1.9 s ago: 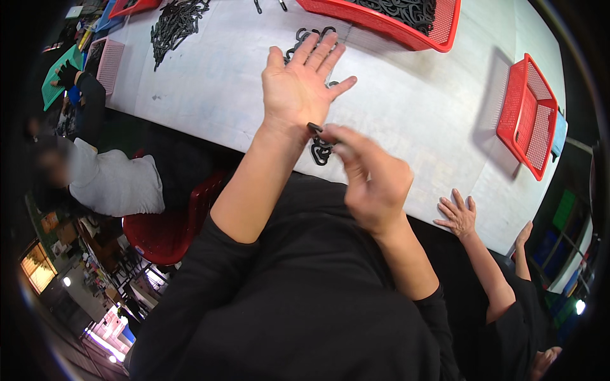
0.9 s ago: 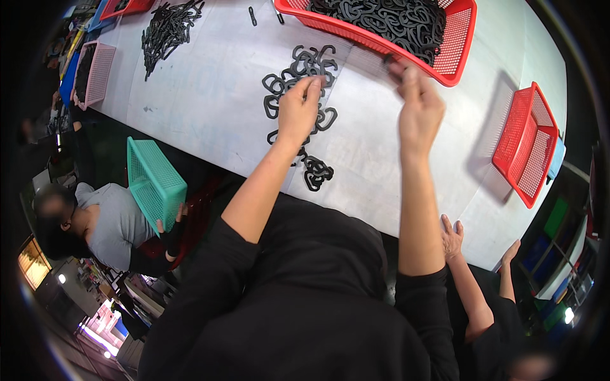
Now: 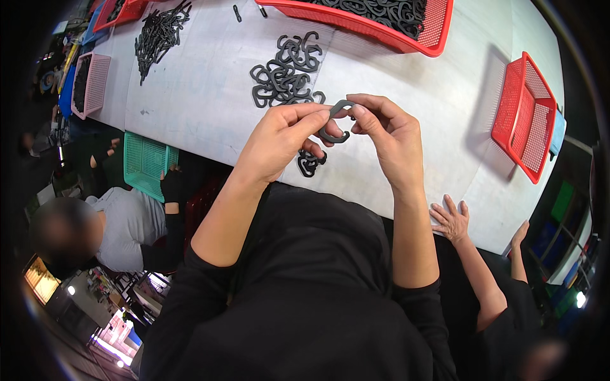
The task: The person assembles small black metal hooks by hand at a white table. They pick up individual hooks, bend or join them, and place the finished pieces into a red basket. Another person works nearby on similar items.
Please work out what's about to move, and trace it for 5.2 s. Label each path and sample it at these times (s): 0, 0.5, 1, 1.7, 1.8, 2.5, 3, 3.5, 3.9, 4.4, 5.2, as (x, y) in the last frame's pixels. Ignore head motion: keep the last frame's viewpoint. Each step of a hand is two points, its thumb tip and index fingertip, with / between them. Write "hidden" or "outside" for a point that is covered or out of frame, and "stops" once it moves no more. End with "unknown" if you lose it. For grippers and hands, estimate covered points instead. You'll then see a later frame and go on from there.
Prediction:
black C-shaped hook: (331, 115) (353, 135) (342, 151) (333, 134) (332, 134) (350, 138) (352, 145) (355, 145) (344, 119) (391, 47) hidden
left hand: (325, 113)/(340, 112) (332, 155)/(349, 124) (314, 134)/(345, 145) (330, 148)/(346, 142) (330, 148)/(346, 143) (347, 147)/(363, 143) (329, 132)/(354, 141) (328, 115)/(364, 135) (350, 150)/(339, 98) (310, 99)/(307, 79) (318, 60)/(312, 56)
right hand: (358, 106)/(352, 99) (381, 121)/(371, 120) (368, 124)/(358, 122) (351, 83)/(346, 93) (351, 83)/(345, 93) (370, 83)/(366, 89) (375, 96)/(360, 114) (373, 108)/(371, 114) (378, 118)/(369, 104) (409, 48)/(408, 40) (371, 101)/(369, 94)

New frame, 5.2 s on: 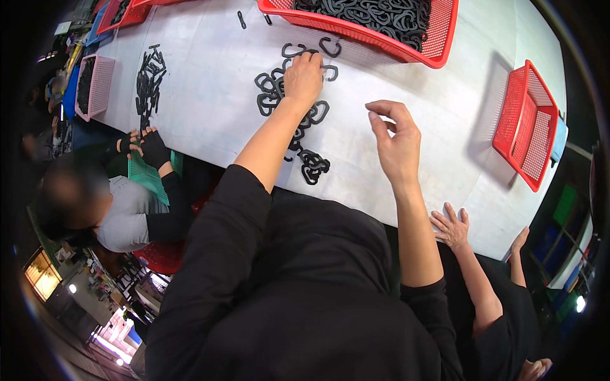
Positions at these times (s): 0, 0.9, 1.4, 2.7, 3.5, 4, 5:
black C-shaped hook: hidden (358, 136) (373, 179) (355, 157) (358, 180) (363, 171) (372, 152)
left hand: (323, 68)/(317, 65) (342, 147)/(351, 137) (362, 191)/(369, 176) (340, 162)/(354, 153) (344, 166)/(352, 181) (353, 164)/(357, 183) (351, 153)/(362, 166)
right hand: (375, 114)/(373, 107) (380, 122)/(376, 113) (404, 81)/(401, 80) (379, 158)/(368, 146) (365, 134)/(359, 151) (369, 113)/(364, 111) (407, 81)/(414, 75)

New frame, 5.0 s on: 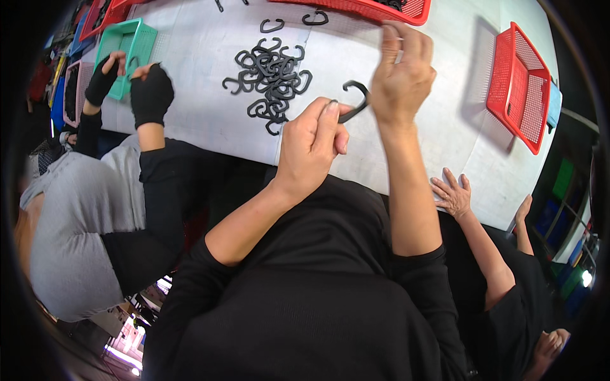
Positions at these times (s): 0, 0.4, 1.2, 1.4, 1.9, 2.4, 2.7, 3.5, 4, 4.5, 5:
black C-shaped hook: (356, 105) (366, 32) hidden hidden hidden hidden hidden hidden hidden hidden hidden
black C-shaped hook: (315, 19) (315, 19) (337, 48) (336, 67) (336, 87) (333, 95) (337, 75) (323, 126) (327, 114) hidden hidden
left hand: (332, 106)/(346, 121) (322, 48)/(328, 51) (322, 48)/(339, 59) (318, 65)/(339, 79) (319, 86)/(342, 94) (319, 89)/(315, 61) (278, 58)/(301, 38) (237, 48)/(296, 29) (304, 104)/(309, 83) (250, 54)/(296, 32) (245, 46)/(278, 34)
right hand: (382, 29)/(390, 25) (380, 18)/(378, 20) (385, 53)/(373, 48) (383, 65)/(367, 59) (376, 71)/(349, 71) (374, 88)/(362, 67) (341, 94)/(333, 71) (349, 119)/(332, 100) (357, 101)/(344, 91) (312, 135)/(304, 97) (328, 129)/(306, 103)

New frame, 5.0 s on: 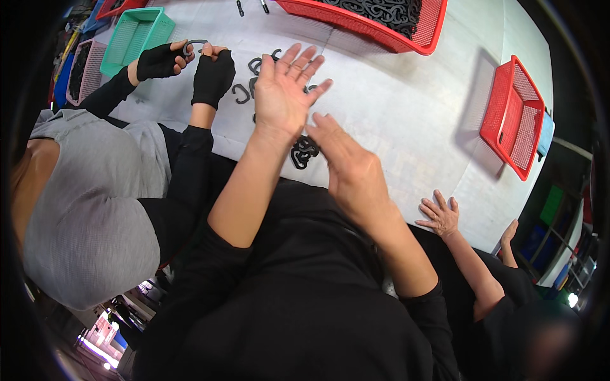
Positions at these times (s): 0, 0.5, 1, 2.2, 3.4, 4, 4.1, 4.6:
black C-shaped hook: hidden hidden (345, 115) (302, 124) (320, 131) (302, 120) (307, 122) (354, 88)
left hand: (267, 54)/(298, 47) (312, 103)/(310, 90) (338, 112)/(343, 109) (288, 54)/(330, 42) (297, 65)/(302, 56) (283, 56)/(315, 46) (285, 55)/(318, 46) (269, 52)/(295, 44)
right hand: (337, 142)/(320, 115) (404, 25)/(407, 7) (370, 110)/(365, 100) (316, 149)/(312, 125) (339, 144)/(331, 127) (318, 142)/(313, 116) (321, 144)/(316, 119) (382, 87)/(362, 85)

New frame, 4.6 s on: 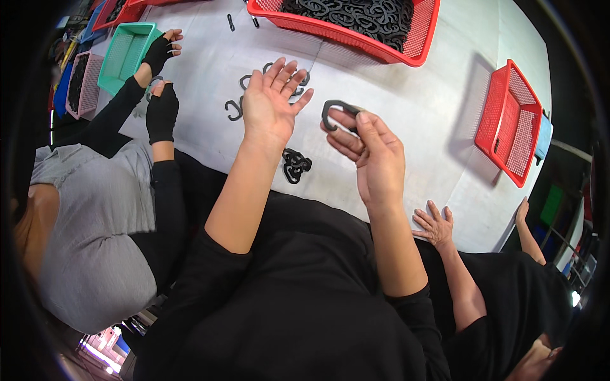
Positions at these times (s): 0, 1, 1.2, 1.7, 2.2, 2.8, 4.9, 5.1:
black C-shaped hook: hidden (342, 130) (340, 141) (342, 161) (338, 157) (333, 131) (338, 162) (335, 156)
black C-shaped hook: hidden (349, 110) (338, 116) (393, 108) stops
left hand: (256, 72)/(282, 62) (335, 121)/(327, 120) (332, 129)/(325, 131) (328, 141)/(327, 152) (336, 150)/(340, 158) (336, 140)/(337, 139) (334, 139)/(350, 137) (332, 133)/(350, 134)
right hand: (368, 109)/(348, 106) (367, 141)/(361, 128) (364, 144)/(354, 132) (369, 164)/(363, 143) (358, 165)/(349, 150) (358, 94)/(353, 88) (372, 138)/(355, 151) (369, 155)/(365, 146)

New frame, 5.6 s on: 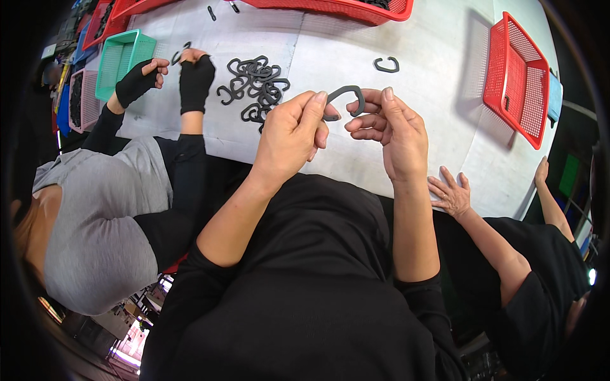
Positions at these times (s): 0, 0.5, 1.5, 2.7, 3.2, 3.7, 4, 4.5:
black C-shaped hook: (386, 67) (386, 67) (342, 111) (330, 96) (330, 115) (331, 130) stops
left hand: (321, 96)/(334, 118) (290, 77)/(304, 75) (329, 105)/(334, 85) (308, 115)/(325, 116) (283, 111)/(294, 108) (321, 136)/(322, 130) (308, 130)/(319, 121) (303, 128)/(319, 120)
right hand: (389, 88)/(359, 96) (397, 3)/(397, 4) (370, 106)/(363, 106) (348, 132)/(343, 139) (346, 104)/(350, 86) (338, 101)/(336, 92) (345, 117)/(343, 105) (349, 123)/(345, 109)

